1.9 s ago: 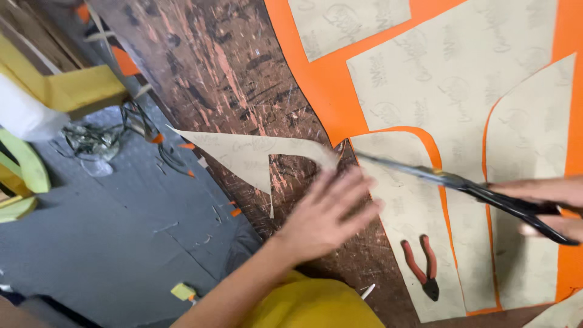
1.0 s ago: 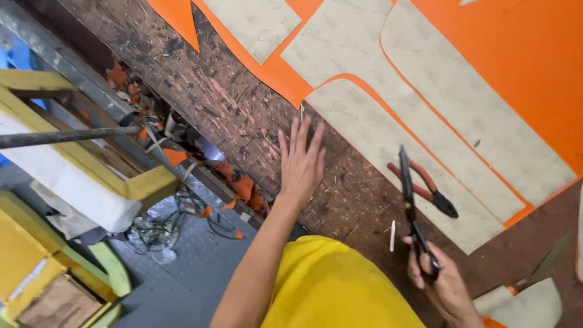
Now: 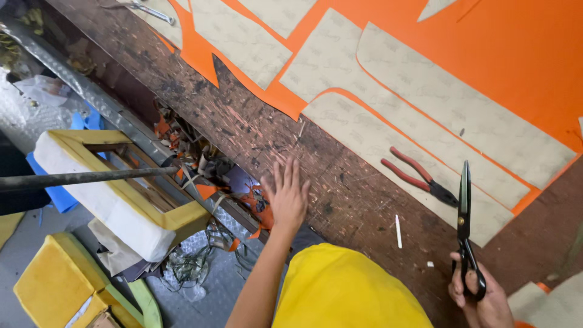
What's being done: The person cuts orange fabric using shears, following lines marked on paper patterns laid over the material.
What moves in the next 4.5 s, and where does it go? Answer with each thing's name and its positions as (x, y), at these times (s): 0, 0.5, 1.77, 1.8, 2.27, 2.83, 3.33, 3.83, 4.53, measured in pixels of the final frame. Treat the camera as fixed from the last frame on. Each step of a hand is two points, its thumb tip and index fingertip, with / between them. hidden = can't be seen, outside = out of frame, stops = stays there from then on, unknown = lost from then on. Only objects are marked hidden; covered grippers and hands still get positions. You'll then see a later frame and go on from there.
black tailor's shears: (464, 226) (423, 184) (283, 138) (282, 137) (311, 135) stops
red-handled pliers: (423, 179) (423, 179) (423, 179) (423, 179) (423, 179) (423, 179) (423, 179) (423, 179) (244, 64)
left hand: (309, 182)/(295, 161) (277, 192)/(267, 173) (228, 76)/(221, 50) (228, 76)/(220, 50) (225, 103)/(231, 90) (240, 111)/(251, 95) (214, 93)/(220, 79) (201, 66)/(203, 48) (200, 51)/(199, 26)
right hand: (474, 275)/(455, 258) (438, 232)/(419, 219) (274, 170)/(277, 167) (273, 169)/(277, 166) (293, 170)/(308, 161) (322, 179)/(339, 167) (375, 171)/(388, 155) (347, 170)/(359, 158) (238, 65)/(245, 52)

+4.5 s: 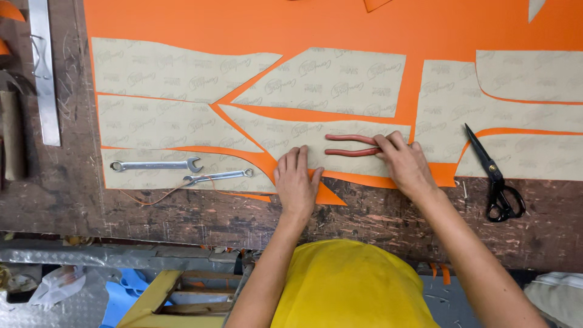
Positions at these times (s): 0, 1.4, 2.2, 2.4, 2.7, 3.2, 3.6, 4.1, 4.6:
red-handled pliers: (369, 146) (319, 139) (338, 143) (338, 143) (338, 143) (327, 146) (347, 145) (350, 140) (353, 148)
large silver wrench: (157, 165) (157, 165) (155, 171) (155, 174) (184, 161) (255, 148) (268, 138) (265, 138) (270, 144)
left hand: (321, 170)/(304, 146) (366, 163)/(375, 131) (171, 180)/(171, 166) (167, 179)/(168, 171) (203, 166)/(212, 154) (274, 159)/(285, 150) (284, 150)/(295, 142) (277, 147)/(290, 146) (243, 139)/(235, 122)
right hand: (377, 156)/(376, 138) (386, 182)/(389, 164) (402, 191)/(408, 180) (404, 187)/(410, 177) (396, 181)/(401, 168) (344, 156)/(346, 140) (366, 155)/(369, 140) (370, 152)/(372, 137) (377, 161)/(382, 144)

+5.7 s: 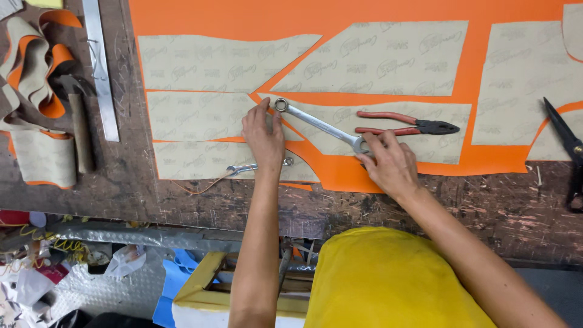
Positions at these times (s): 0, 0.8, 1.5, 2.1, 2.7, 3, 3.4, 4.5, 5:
black tailor's shears: (576, 149) (576, 149) (576, 149) (576, 149) (576, 149) (582, 175) outside (480, 227) (478, 213)
large silver wrench: (323, 126) (417, 144) (406, 157) stops
small silver wrench: (253, 167) (253, 167) (288, 160) (303, 132) (298, 124) stops
left hand: (279, 114)/(268, 98) (362, 144)/(356, 134) (277, 167)/(281, 153) (291, 135)/(302, 132) (384, 159)/(401, 147) (438, 168)/(452, 134) (438, 171)/(458, 129) (445, 141)/(463, 127) (440, 143)/(462, 127)
right hand: (359, 157)/(365, 135) (456, 159)/(459, 140) (480, 175)/(484, 168) (441, 179)/(443, 169) (571, 232)/outside (563, 214)/outside (554, 196)/(569, 177) (447, 261)/(433, 247) (443, 248)/(433, 236)

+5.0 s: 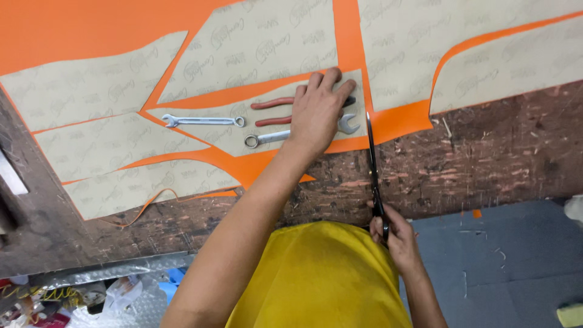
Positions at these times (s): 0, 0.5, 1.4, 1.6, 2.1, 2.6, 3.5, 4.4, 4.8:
black tailor's shears: (374, 178) (366, 161) (358, 126) (375, 155) (443, 113) (393, 120) (372, 124) (296, 153) (282, 157)
left hand: (336, 106)/(353, 81) (332, 105)/(348, 78) (331, 110)/(345, 82) (333, 109)/(347, 82) (376, 161)/(369, 151) (394, 137)/(399, 139) (396, 134)/(403, 135) (398, 136)/(406, 137) (404, 136)/(412, 137)
right hand: (376, 216)/(370, 204) (374, 206)/(368, 192) (375, 188)/(369, 177) (398, 215)/(388, 205) (524, 162)/(493, 157) (532, 118)/(502, 117) (516, 114)/(489, 111) (450, 120)/(429, 119) (437, 119)/(419, 120)

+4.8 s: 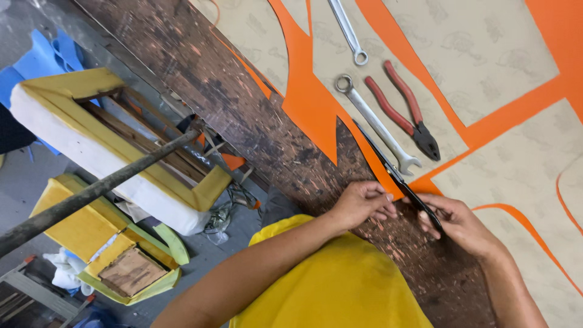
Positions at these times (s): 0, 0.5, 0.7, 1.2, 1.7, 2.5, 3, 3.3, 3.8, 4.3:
black tailor's shears: (394, 173) (382, 162) (378, 154) (376, 149) (371, 144) (329, 152) (312, 148) (312, 152) (315, 141) (314, 130)
orange fabric edge strip: (364, 150) (366, 155) (366, 155) (368, 156) (373, 164) (288, 125) stops
left hand: (390, 197)/(391, 201) (391, 200)/(391, 205) (391, 200)/(393, 205) (393, 205)/(396, 209) (397, 210)/(399, 214) (293, 68)/(298, 40) (294, 67)/(303, 28) (293, 64)/(301, 27) (288, 57)/(295, 24) (303, 10)/outside
right hand: (422, 213)/(408, 197) (410, 199)/(401, 181) (405, 191)/(395, 175) (402, 186)/(394, 172) (403, 185)/(395, 167) (326, 198)/(323, 185) (297, 189)/(300, 178) (298, 188)/(299, 179) (305, 179)/(308, 169) (302, 173)/(304, 164)

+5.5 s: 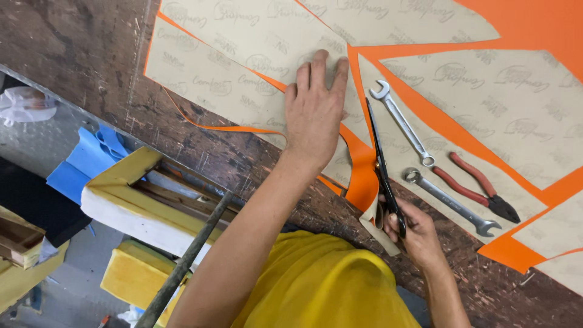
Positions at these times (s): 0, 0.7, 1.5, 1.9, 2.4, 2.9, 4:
black tailor's shears: (382, 169) (376, 142) (374, 154) (424, 202) (511, 222) (522, 214) (557, 185)
left hand: (339, 112)/(341, 58) (341, 114)/(345, 58) (346, 117)/(349, 59) (350, 111)/(360, 64) (479, 198)/(504, 166) (491, 176)/(501, 153) (485, 188)/(497, 156)
right hand: (387, 214)/(380, 198) (381, 196)/(374, 180) (377, 199)/(370, 184) (425, 254)/(415, 236) (516, 269)/(489, 249) (550, 263)/(509, 244) outside/(575, 209)

